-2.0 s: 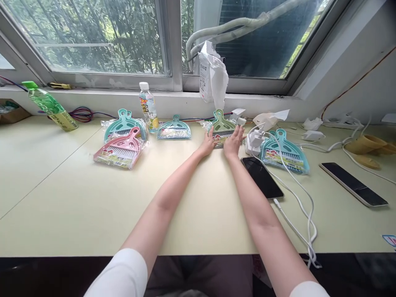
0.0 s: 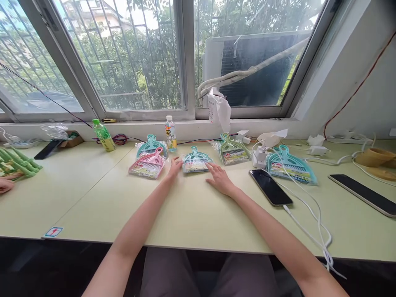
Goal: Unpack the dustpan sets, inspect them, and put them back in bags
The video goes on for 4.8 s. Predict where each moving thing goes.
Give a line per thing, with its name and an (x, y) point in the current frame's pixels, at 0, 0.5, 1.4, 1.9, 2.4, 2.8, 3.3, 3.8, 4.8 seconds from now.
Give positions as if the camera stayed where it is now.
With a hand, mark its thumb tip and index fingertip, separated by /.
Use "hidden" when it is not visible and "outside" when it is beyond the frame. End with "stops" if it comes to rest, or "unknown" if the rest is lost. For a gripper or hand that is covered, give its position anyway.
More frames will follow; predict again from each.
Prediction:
teal dustpan: (196, 162) (202, 170) (208, 169) (200, 159) (200, 160) (202, 162) (209, 164) (212, 164) (209, 168)
small teal brush: (196, 160) (202, 167) (207, 167) (199, 156) (199, 158) (201, 159) (207, 161) (210, 161) (206, 165)
colorful paper label card: (196, 167) (202, 176) (207, 174) (202, 166) (205, 166) (208, 170) (215, 170) stops
clear plastic bag: (196, 163) (201, 171) (206, 169) (201, 156) (202, 153) (203, 153) (206, 148) (123, 159) (146, 163)
left hand: (183, 161)/(180, 158) (186, 159)/(188, 165) (194, 169)/(193, 170) (188, 167)/(188, 162) (191, 175)/(194, 164) (194, 177)/(197, 165) (189, 157)/(194, 157) (163, 153)/(167, 152) (182, 158)/(174, 150)
right hand: (208, 179)/(205, 165) (207, 183)/(202, 177) (206, 182)/(204, 186) (207, 179)/(204, 180) (211, 168)/(213, 168) (213, 171)/(214, 160) (215, 166)/(220, 162) (220, 166)/(224, 163) (217, 167)/(220, 165)

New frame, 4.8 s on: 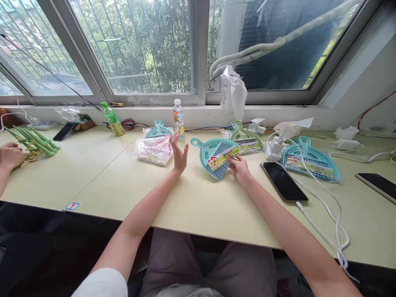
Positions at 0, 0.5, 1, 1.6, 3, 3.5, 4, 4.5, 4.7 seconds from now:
teal dustpan: (217, 157) (214, 154) (215, 157) (228, 157) (208, 172) (218, 182) (221, 181) stops
small teal brush: (214, 153) (213, 152) (214, 157) (218, 167) (236, 169) (221, 180) stops
colorful paper label card: (224, 157) (225, 158) (259, 175) stops
right hand: (225, 156)/(229, 154) (227, 157)/(227, 155) (225, 155)/(226, 150) (217, 159)/(218, 157) (231, 158)/(234, 159) (222, 165)/(222, 167) (214, 168)/(217, 169) stops

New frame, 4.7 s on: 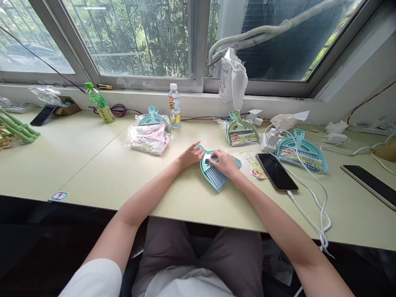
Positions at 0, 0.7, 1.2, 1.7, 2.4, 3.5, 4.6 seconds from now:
teal dustpan: (217, 169) (220, 160) (212, 148) (211, 149) (211, 153) (214, 149) (210, 144)
small teal brush: (215, 172) (219, 163) (212, 149) (211, 149) (210, 152) (213, 147) (209, 140)
colorful paper label card: (254, 166) (254, 166) (254, 164) (253, 165) (222, 160) (220, 156) (218, 149)
left hand: (199, 152)/(201, 157) (212, 147)/(215, 147) (203, 147)/(202, 145) (204, 148)/(204, 145) (207, 146)/(210, 146) (214, 156)/(212, 144) (207, 152)/(206, 141)
right hand: (209, 159)/(211, 159) (217, 151)/(218, 152) (250, 149)/(249, 147) (242, 153)/(248, 152) (225, 145)/(229, 147) (228, 147)/(231, 148) (219, 148)/(219, 144)

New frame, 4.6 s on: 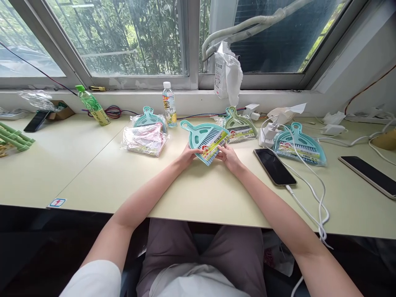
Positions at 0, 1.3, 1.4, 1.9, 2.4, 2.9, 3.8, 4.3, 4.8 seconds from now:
clear plastic bag: (143, 139) (159, 129) (164, 124) (175, 132) (173, 130) (174, 131) (175, 115) (177, 131) (189, 124)
left hand: (204, 151)/(202, 140) (167, 138)/(175, 135) (171, 140)/(178, 138) (182, 145)/(182, 140) (178, 144)/(180, 143) (174, 140)/(179, 138) (171, 131)/(172, 130) (163, 124)/(175, 127) (185, 134)/(186, 131)

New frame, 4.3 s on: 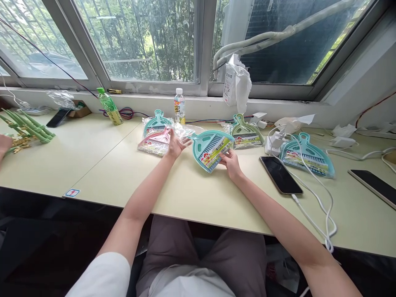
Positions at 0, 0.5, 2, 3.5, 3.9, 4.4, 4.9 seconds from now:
teal dustpan: (210, 149) (213, 147) (221, 140) (204, 156) (206, 154) (209, 153) (210, 152)
small teal brush: (209, 146) (211, 143) (220, 137) (202, 154) (204, 153) (208, 150) (209, 150)
colorful paper label card: (217, 153) (218, 150) (226, 148) (216, 155) stops
clear plastic bag: (187, 134) (199, 127) (214, 134) (197, 150) (198, 149) stops
left hand: (174, 127)/(185, 129) (194, 137)/(195, 134) (216, 149)/(197, 133) (209, 153)/(215, 146) (208, 155)/(212, 151) (210, 151)/(209, 151) (213, 153)/(208, 158)
right hand: (219, 152)/(220, 149) (221, 151)/(222, 149) (227, 149)/(230, 144) (213, 156)/(213, 150) (214, 155)/(214, 151) (217, 154)/(217, 149) (218, 153)/(218, 149)

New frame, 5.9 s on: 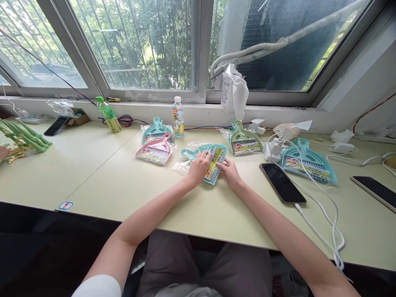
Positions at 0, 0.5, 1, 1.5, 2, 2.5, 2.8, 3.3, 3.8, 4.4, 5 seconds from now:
teal dustpan: (209, 162) (207, 163) (206, 163) (206, 163) (206, 163) (207, 163) (208, 163) (211, 158) (211, 156) (206, 162) (219, 149)
small teal brush: (207, 159) (205, 161) (204, 161) (204, 161) (204, 161) (205, 161) (206, 160) (208, 155) (208, 155) (204, 160) (216, 145)
colorful paper label card: (215, 164) (212, 165) (213, 165) (215, 163) (216, 163) (216, 163) (218, 162) (220, 158) (221, 156) (215, 164) (225, 154)
clear plastic bag: (196, 158) (195, 160) (194, 160) (194, 160) (195, 160) (195, 160) (197, 159) (200, 156) (201, 156) (196, 159) (212, 140)
left hand: (208, 161)/(211, 154) (203, 160)/(209, 159) (204, 160)/(209, 158) (207, 163)/(206, 164) (208, 164)/(210, 161) (206, 164)/(206, 167) (209, 168)/(210, 167) (213, 175)/(215, 164) (214, 170)/(216, 166) (207, 161)/(210, 157) (200, 149)/(188, 138)
right hand: (215, 163)/(216, 158) (213, 163)/(214, 158) (213, 164)/(213, 159) (214, 163)/(214, 159) (214, 163)/(215, 159) (214, 163)/(215, 159) (215, 162)/(216, 159) (217, 161)/(219, 157) (219, 160)/(220, 156) (214, 162)/(214, 158) (227, 154)/(229, 150)

